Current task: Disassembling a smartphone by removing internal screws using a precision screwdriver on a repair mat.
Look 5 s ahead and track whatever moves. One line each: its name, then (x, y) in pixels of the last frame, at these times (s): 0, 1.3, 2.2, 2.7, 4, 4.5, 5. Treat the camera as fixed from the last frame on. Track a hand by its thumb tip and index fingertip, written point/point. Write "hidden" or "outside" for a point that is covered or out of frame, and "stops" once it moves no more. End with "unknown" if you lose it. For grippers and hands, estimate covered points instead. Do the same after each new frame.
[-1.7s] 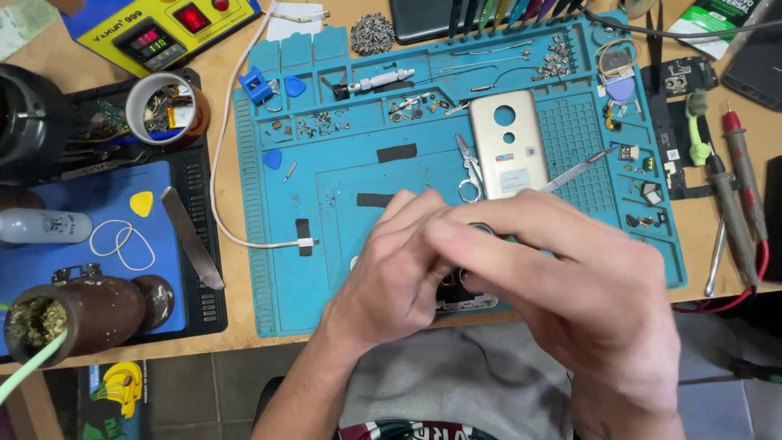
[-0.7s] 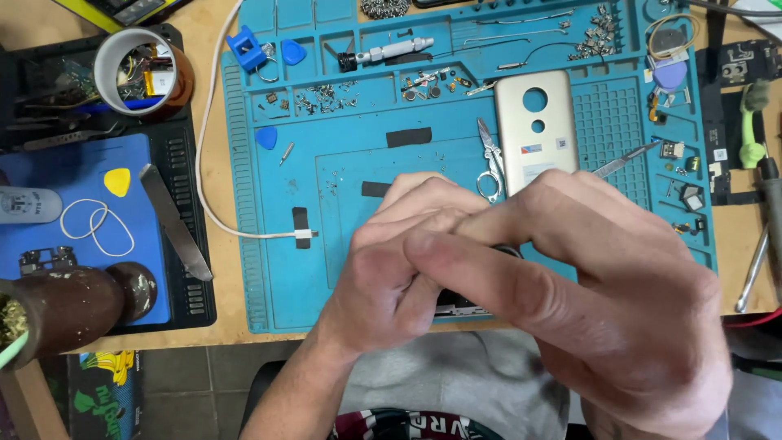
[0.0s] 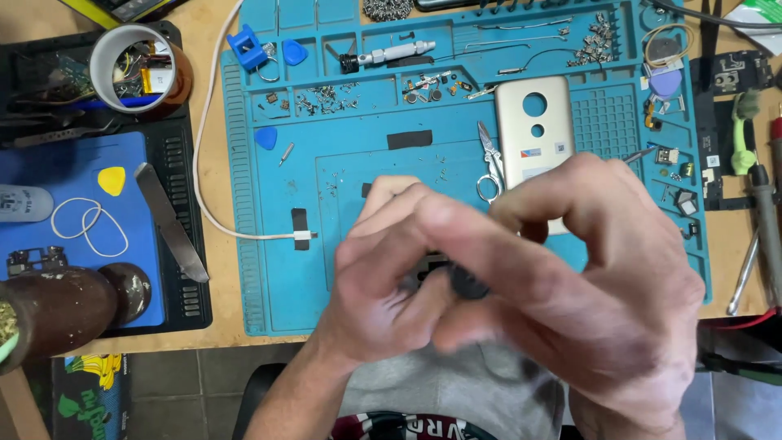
black and yellow precision screwdriver: (464, 281) (234, 302) (330, 250) (296, 262) (363, 309) (330, 311) (323, 288)
opened smartphone chassis: (430, 271) (429, 289) (433, 287) (427, 291) (437, 291) stops
left hand: (438, 255)/(470, 246) (274, 301)/(260, 282) (359, 236)/(350, 218) (322, 253)/(320, 232) (389, 317)/(404, 297) (365, 318)/(379, 303) (366, 298)/(380, 279)
right hand: (423, 294)/(447, 210) (462, 290)/(465, 251) (473, 287)/(476, 255) (478, 281)/(479, 256) (498, 289)/(497, 287) (473, 305)/(487, 270) (455, 321)/(459, 291)

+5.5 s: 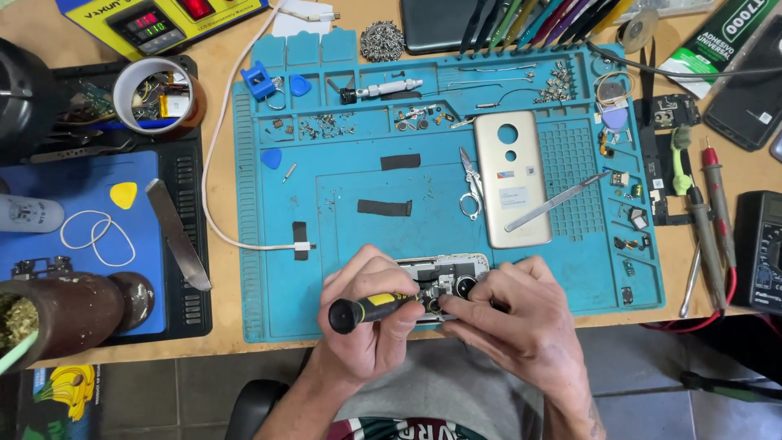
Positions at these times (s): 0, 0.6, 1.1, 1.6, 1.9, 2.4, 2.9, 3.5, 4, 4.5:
black and yellow precision screwdriver: (376, 306) (473, 319) (470, 314) (467, 310) (466, 307) hidden hidden (238, 362) (225, 310) (238, 278)
opened smartphone chassis: (428, 288) (427, 287) (425, 296) (420, 291) (423, 296) (420, 296) (420, 293) (417, 299) stops
left hand: (417, 308)/(410, 288) (470, 302)/(470, 298) (476, 315)/(466, 280) (468, 296)/(458, 280) (476, 341)/(476, 275) (464, 294)/(465, 291) (479, 301)/(466, 287) (286, 361)/(293, 322) (253, 287)/(253, 277) (260, 256)/(258, 253)
right hand: (444, 323)/(441, 300) (468, 330)/(477, 323) (451, 272)/(447, 280) (454, 274)/(435, 272) (443, 335)/(451, 267) (448, 290)/(451, 293) (451, 288)/(434, 298) (487, 317)/(490, 255) (453, 291)/(447, 273) (450, 292)/(445, 277)

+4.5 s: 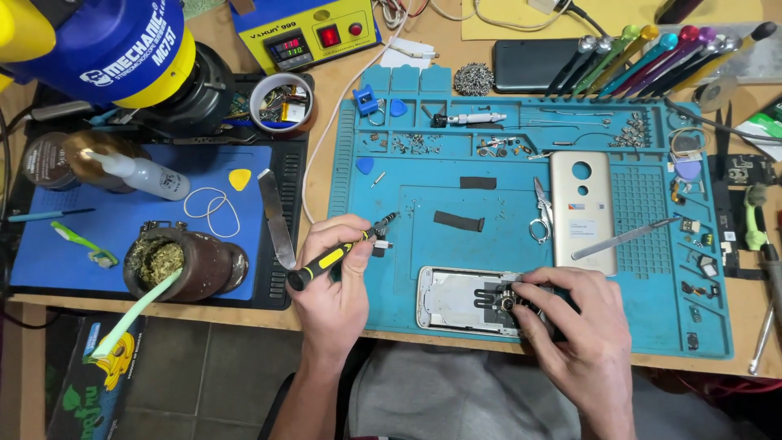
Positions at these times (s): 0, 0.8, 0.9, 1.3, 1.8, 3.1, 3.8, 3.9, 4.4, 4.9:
black and yellow precision screwdriver: (338, 254) (419, 306) (403, 301) (378, 277) (379, 279) (349, 301) (456, 318) (471, 304) hidden hidden
opened smartphone chassis: (479, 302) (481, 306) (481, 306) (481, 306) (481, 306) (485, 301) (494, 294) (494, 288) (473, 307) (456, 311)
left hand: (360, 239)/(358, 236) (443, 309)/(442, 305) (428, 301)/(426, 297) (397, 274)/(399, 275) (400, 278)/(402, 276) (380, 303)/(383, 289) (438, 305)/(461, 300) (455, 296)/(465, 297) (452, 306)/(451, 277) (427, 293)/(436, 302)
right hand: (518, 303)/(515, 288) (525, 294)/(530, 296) (516, 279)/(521, 280) (483, 258)/(485, 248) (485, 262)/(487, 262) (444, 333)/(427, 300) (447, 327)/(467, 307) (450, 336)/(444, 325) (423, 308)/(420, 270) (437, 284)/(394, 269)

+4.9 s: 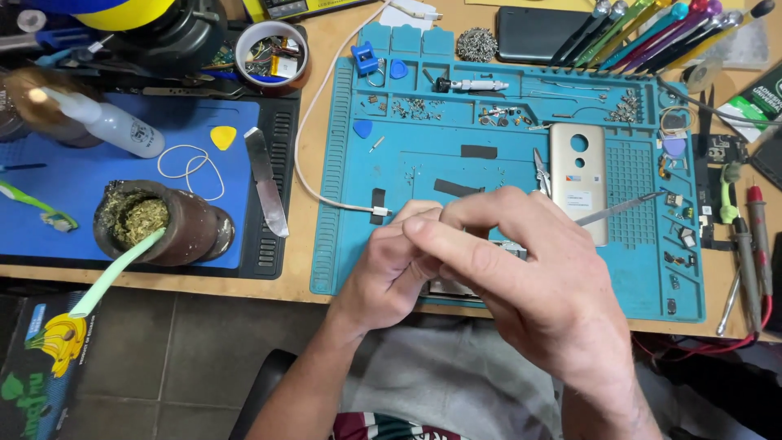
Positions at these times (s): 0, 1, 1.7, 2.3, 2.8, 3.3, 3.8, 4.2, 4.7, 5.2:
black and yellow precision screwdriver: hidden hidden (405, 216) (391, 255) (392, 256) (390, 257) (372, 261) (419, 274) (433, 280) (448, 285)
left hand: (439, 257)/(441, 269) (444, 256)/(457, 251) (437, 220)/(440, 218) (423, 266)/(423, 259) (425, 264)/(423, 260) (422, 268)/(424, 261) (401, 273)/(409, 266) (429, 272)/(430, 283) (445, 272)/(438, 269) (426, 281)/(434, 283)
right hand: (455, 245)/(416, 227) (442, 278)/(424, 204) (497, 262)/(490, 236) (481, 266)/(480, 266) (479, 266)/(475, 266) (467, 271)/(470, 258) (455, 282)/(457, 254) (459, 282)/(460, 254) (419, 288)/(416, 234) (453, 295)/(406, 251)

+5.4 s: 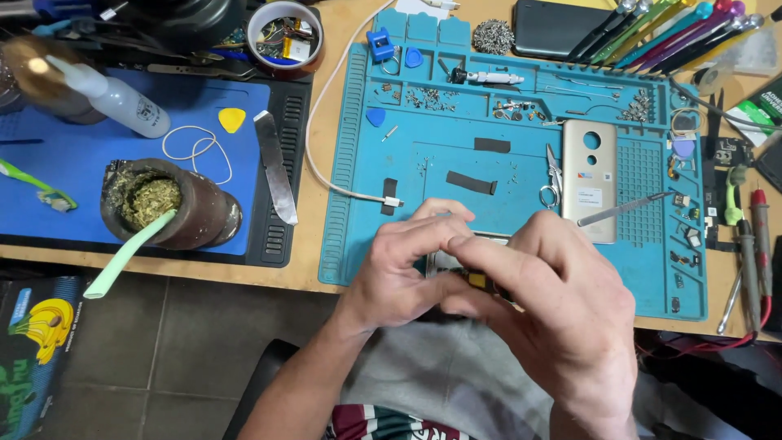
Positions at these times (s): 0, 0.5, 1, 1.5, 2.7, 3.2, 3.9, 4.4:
black and yellow precision screwdriver: (477, 280) (482, 269) (390, 264) (401, 230) (467, 241) (415, 223) (346, 200) (340, 199)
opened smartphone chassis: (477, 263) (478, 264) (480, 264) (486, 266) (480, 275) (487, 260) (453, 260) (453, 260)
left hand: (477, 277)/(471, 259) (469, 280)/(481, 257) (395, 265)/(423, 264) (413, 233)/(415, 220) (459, 243)/(453, 247) (454, 237)/(455, 259) (348, 217)/(387, 235) (344, 217)/(379, 220)
right hand: (450, 293)/(461, 240) (452, 274)/(465, 218) (491, 332)/(571, 210) (446, 286)/(449, 255) (506, 233)/(454, 202) (488, 260)/(435, 252) (444, 238)/(458, 234) (453, 228)/(463, 241)

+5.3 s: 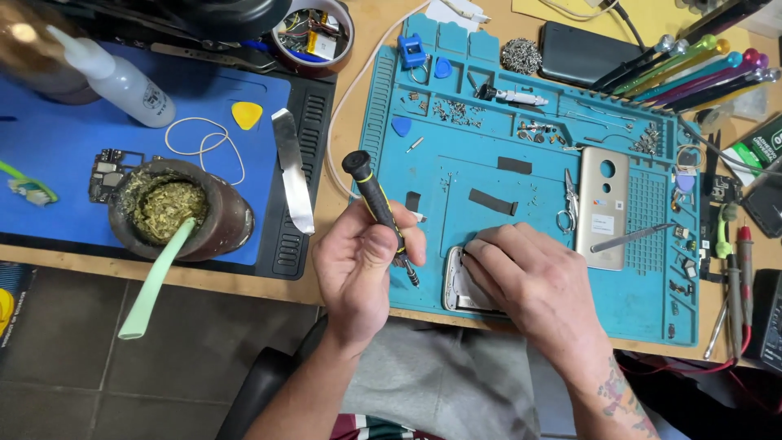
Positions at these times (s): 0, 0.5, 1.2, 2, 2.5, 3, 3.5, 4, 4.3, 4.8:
black and yellow precision screwdriver: (381, 214) (374, 212) (368, 217) (414, 213) (425, 201) (415, 224) (501, 263) (506, 262) (507, 266) (506, 271)
opened smartphone chassis: (474, 286) (474, 286) (503, 289) (490, 290) stops
left hand: (383, 234)/(411, 223) (375, 227)/(402, 219) (374, 231)/(394, 223) (441, 211)/(418, 206) (454, 194)/(441, 188) (431, 222)/(412, 218) (522, 270)/(504, 261) (529, 271)/(504, 263) (531, 279)/(508, 267) (532, 283)/(508, 272)
right hand: (470, 250)/(475, 251) (535, 238)/(510, 242) (474, 305)/(485, 271) (520, 293)/(515, 294) (540, 301)/(522, 320) (581, 328)/(565, 329) (552, 308)/(553, 303) (562, 306)/(551, 303) (557, 302)/(551, 304) (563, 306)/(554, 301)

